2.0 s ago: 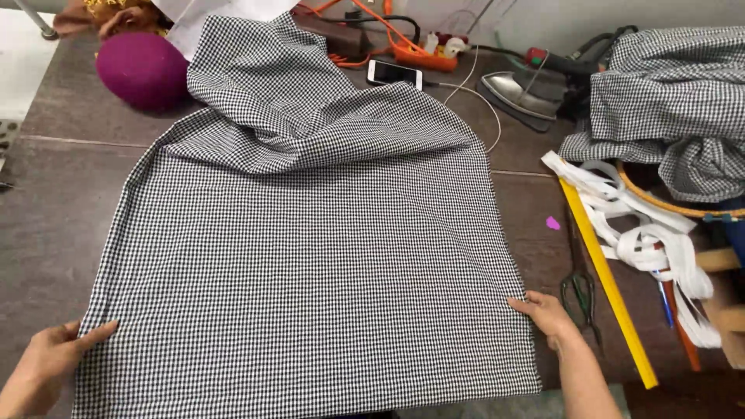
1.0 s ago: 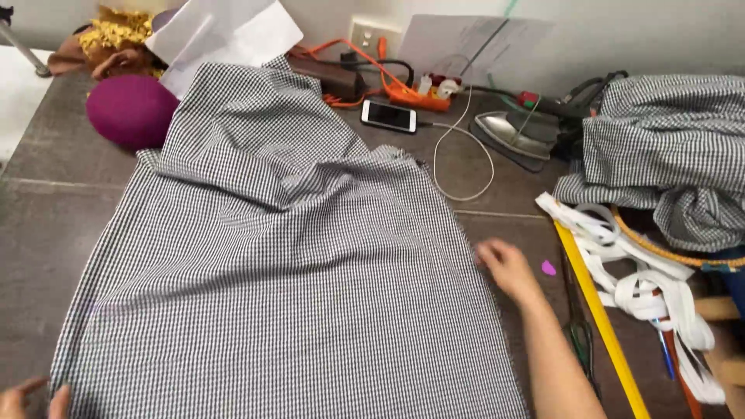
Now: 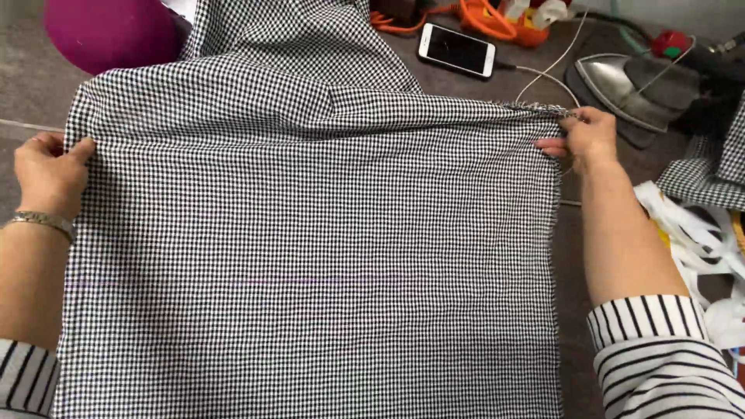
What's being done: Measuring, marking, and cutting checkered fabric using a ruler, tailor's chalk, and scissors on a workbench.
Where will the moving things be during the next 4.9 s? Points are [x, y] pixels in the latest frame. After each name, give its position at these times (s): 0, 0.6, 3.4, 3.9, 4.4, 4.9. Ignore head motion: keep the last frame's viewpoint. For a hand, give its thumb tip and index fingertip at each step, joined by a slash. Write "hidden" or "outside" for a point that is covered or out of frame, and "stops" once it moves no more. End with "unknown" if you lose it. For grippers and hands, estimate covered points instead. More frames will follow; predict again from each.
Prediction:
black-and-white checkered fabric piece: [312, 244] [311, 243] [311, 243] [327, 234] [321, 246] [331, 245]
left hand: [90, 139]/[77, 146] [319, 352]/[331, 299] [68, 376]/[41, 376] [186, 128]/[151, 110] [161, 95]/[141, 92] [213, 142]/[179, 105]
right hand: [563, 119]/[566, 116] [348, 350]/[343, 301] [549, 375]/[559, 366] [446, 202]/[451, 173] [548, 170]/[547, 171] [539, 168]/[554, 154]

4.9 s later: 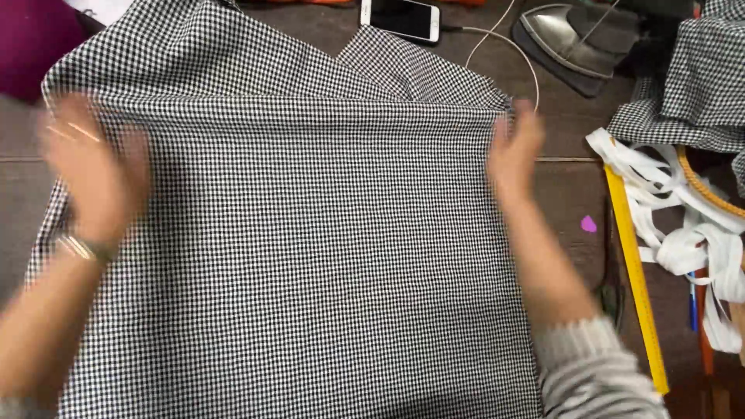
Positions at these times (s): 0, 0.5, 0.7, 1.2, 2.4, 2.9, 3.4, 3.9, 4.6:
black-and-white checkered fabric piece: [303, 233] [303, 233] [303, 233] [305, 233] [278, 224] [287, 235] [298, 264] [295, 254] [295, 254]
left hand: [149, 146]/[99, 111] [138, 220]/[116, 180] [25, 194]/outside [31, 175]/[43, 187] [42, 294]/[26, 311] [42, 341]/[33, 353] unknown
right hand: [493, 127]/[506, 111] [456, 197]/[467, 167] [508, 185]/[520, 162] [473, 223]/[485, 193] [514, 269]/[522, 266] [504, 298]/[511, 290] [514, 392]/[504, 387] [577, 351]/[583, 346] [461, 137]/[453, 126]

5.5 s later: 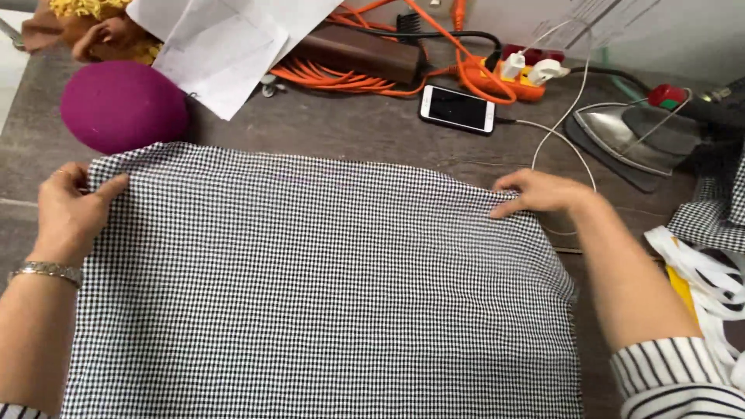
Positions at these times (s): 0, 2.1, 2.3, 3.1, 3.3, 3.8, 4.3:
black-and-white checkered fabric piece: [320, 291] [340, 331] [338, 361] [332, 382] stops
green-handled tailor's scissors: [679, 408] [679, 408] [679, 408] [676, 406] [686, 413] [692, 395] [692, 395]
right hand: [492, 214]/[495, 204] outside outside outside outside/[701, 404] [512, 347]/[508, 309] [641, 352]/[652, 326]

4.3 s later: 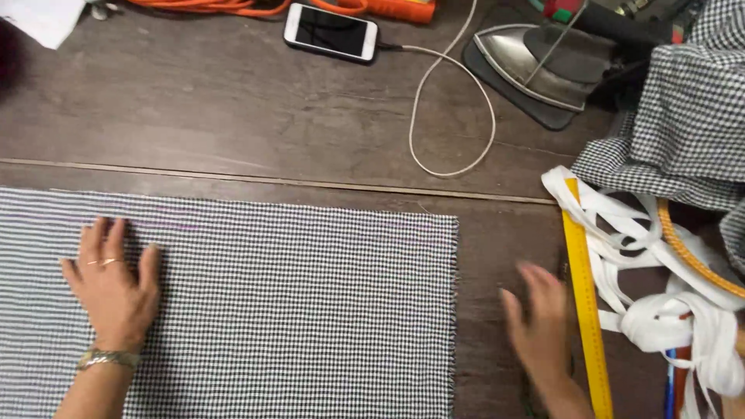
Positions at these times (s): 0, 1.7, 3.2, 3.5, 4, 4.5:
green-handled tailor's scissors: [563, 338] [585, 262] [544, 243] [543, 241] [544, 242] [514, 240]
left hand: [155, 250]/[125, 222] [349, 282]/[329, 248] stops
right hand: [504, 296]/[518, 269] [627, 283]/[603, 261] [545, 256]/[537, 236] [544, 254]/[537, 235] [548, 255]/[540, 234] [514, 254]/[508, 232]

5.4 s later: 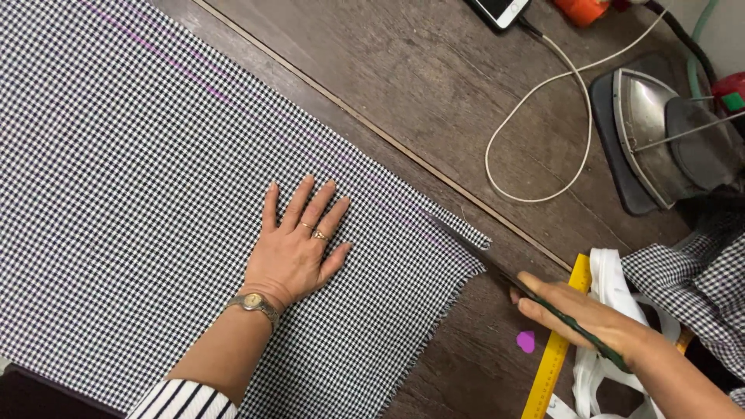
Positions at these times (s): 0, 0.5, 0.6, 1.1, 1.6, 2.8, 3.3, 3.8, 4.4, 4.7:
green-handled tailor's scissors: [524, 290] [499, 271] [497, 270] [480, 257] [458, 243] [424, 219] [420, 220] [391, 194] [379, 184] [338, 161]
left hand: [352, 247]/[350, 196] [354, 246]/[348, 193] [353, 249]/[348, 193] [354, 249]/[346, 193] [347, 245]/[344, 195] [175, 122]/[147, 64] [174, 122]/[146, 65] unknown
right hand: [517, 305]/[509, 291] [492, 286]/[490, 272] [487, 282]/[493, 291] [476, 273]/[467, 251] [442, 245]/[461, 266] [409, 232]/[405, 227] [404, 234]/[397, 220] [375, 207]/[396, 227] [354, 192]/[379, 183] [317, 170]/[342, 199]

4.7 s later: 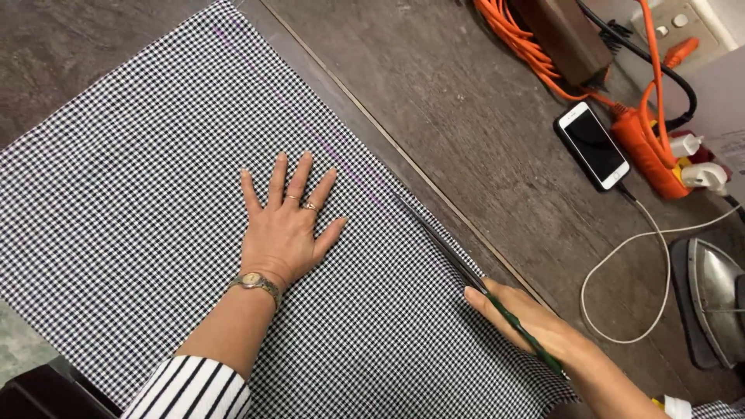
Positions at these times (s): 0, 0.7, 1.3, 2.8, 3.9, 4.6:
green-handled tailor's scissors: [478, 284] [461, 263] [452, 255] [396, 200] [379, 175] [354, 146]
left hand: [347, 222]/[334, 167] [346, 220]/[334, 166] [347, 220]/[333, 165] [344, 218]/[317, 161] stops
right hand: [465, 291]/[470, 315] [450, 271]/[467, 260] [436, 262]/[467, 288] [354, 200]/[383, 233] [349, 172]/[379, 208] [330, 142]/[360, 180]

